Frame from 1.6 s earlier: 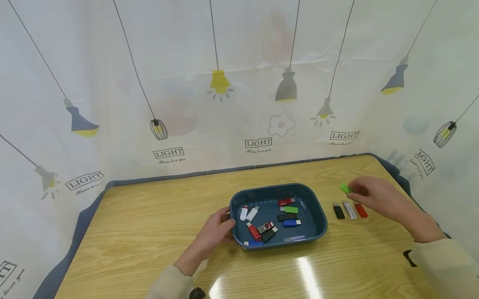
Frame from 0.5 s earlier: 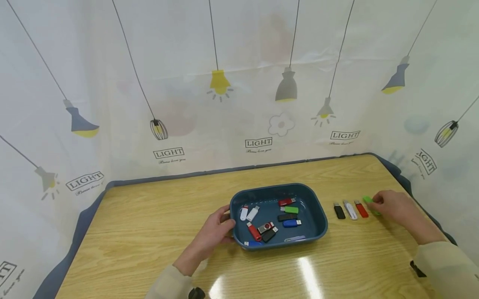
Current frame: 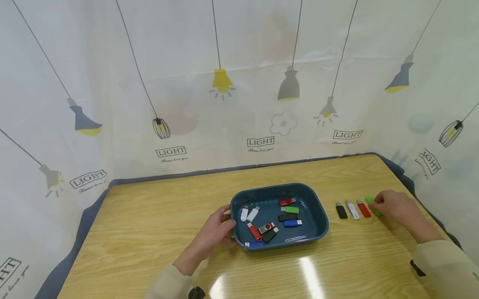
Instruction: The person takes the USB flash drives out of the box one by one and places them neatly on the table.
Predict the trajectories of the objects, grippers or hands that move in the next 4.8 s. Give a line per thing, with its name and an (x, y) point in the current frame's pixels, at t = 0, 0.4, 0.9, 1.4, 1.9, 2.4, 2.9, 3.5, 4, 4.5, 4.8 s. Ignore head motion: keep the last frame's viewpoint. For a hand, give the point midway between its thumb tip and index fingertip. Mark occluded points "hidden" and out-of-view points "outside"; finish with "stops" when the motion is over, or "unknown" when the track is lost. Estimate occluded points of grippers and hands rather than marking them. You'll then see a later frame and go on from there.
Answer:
right hand: (369, 204) (371, 201) (351, 183) (306, 183) (274, 195) (261, 202) (255, 206) stops

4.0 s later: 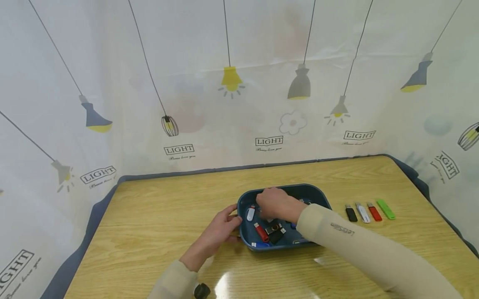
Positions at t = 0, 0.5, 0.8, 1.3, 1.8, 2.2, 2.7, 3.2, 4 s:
white USB flash drive: (263, 216) (263, 212) (262, 212) (264, 208) (268, 206) (276, 204) (291, 200) (313, 195) (358, 193)
right hand: (263, 211) (262, 211) (261, 209) (265, 206) (270, 207) (275, 205) (288, 201) (309, 194) (350, 192)

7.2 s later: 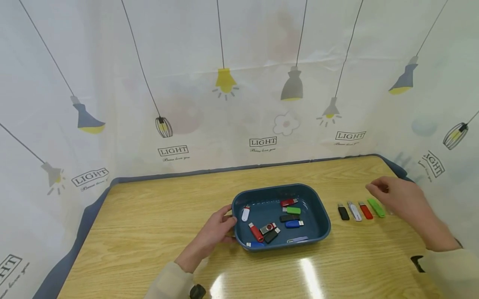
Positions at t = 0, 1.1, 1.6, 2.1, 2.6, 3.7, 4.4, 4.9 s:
right hand: (363, 185) (284, 188) (257, 200) (251, 206) (247, 209) (245, 211) (244, 211) (253, 207)

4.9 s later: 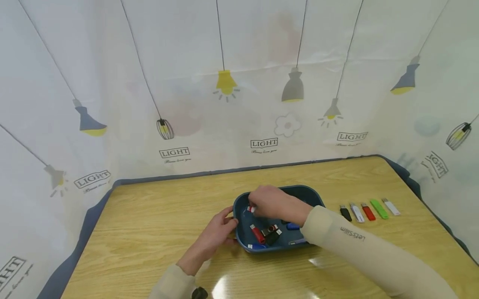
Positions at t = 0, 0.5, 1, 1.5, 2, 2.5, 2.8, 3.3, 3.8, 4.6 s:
white USB flash drive with red tip: (253, 210) (264, 203) (285, 204) (306, 202) (333, 209) (354, 220) (356, 225) (352, 229) (355, 233) (355, 234)
right hand: (255, 209) (262, 203) (281, 204) (302, 202) (327, 210) (348, 219) (349, 223) (346, 227) (348, 230) (349, 232)

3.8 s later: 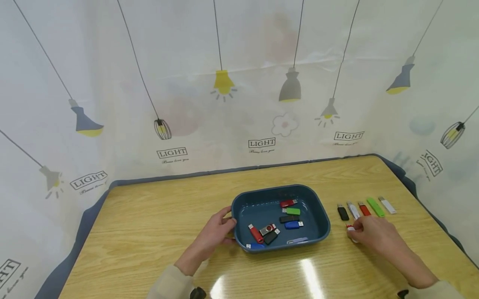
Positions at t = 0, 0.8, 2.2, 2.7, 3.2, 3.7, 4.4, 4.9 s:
right hand: (346, 228) (347, 230) (281, 204) (262, 206) (253, 213) (252, 217) (251, 225) (251, 230)

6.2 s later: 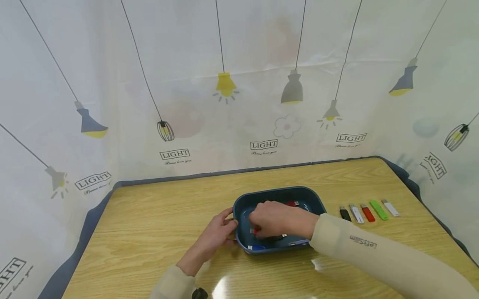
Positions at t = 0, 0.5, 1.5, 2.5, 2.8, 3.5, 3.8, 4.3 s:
red USB flash drive: (257, 232) (261, 226) (281, 217) (324, 212) (338, 217) (362, 228) (367, 232) (371, 237)
right hand: (256, 231) (260, 226) (279, 217) (318, 213) (330, 215) (353, 221) (358, 224) (360, 228)

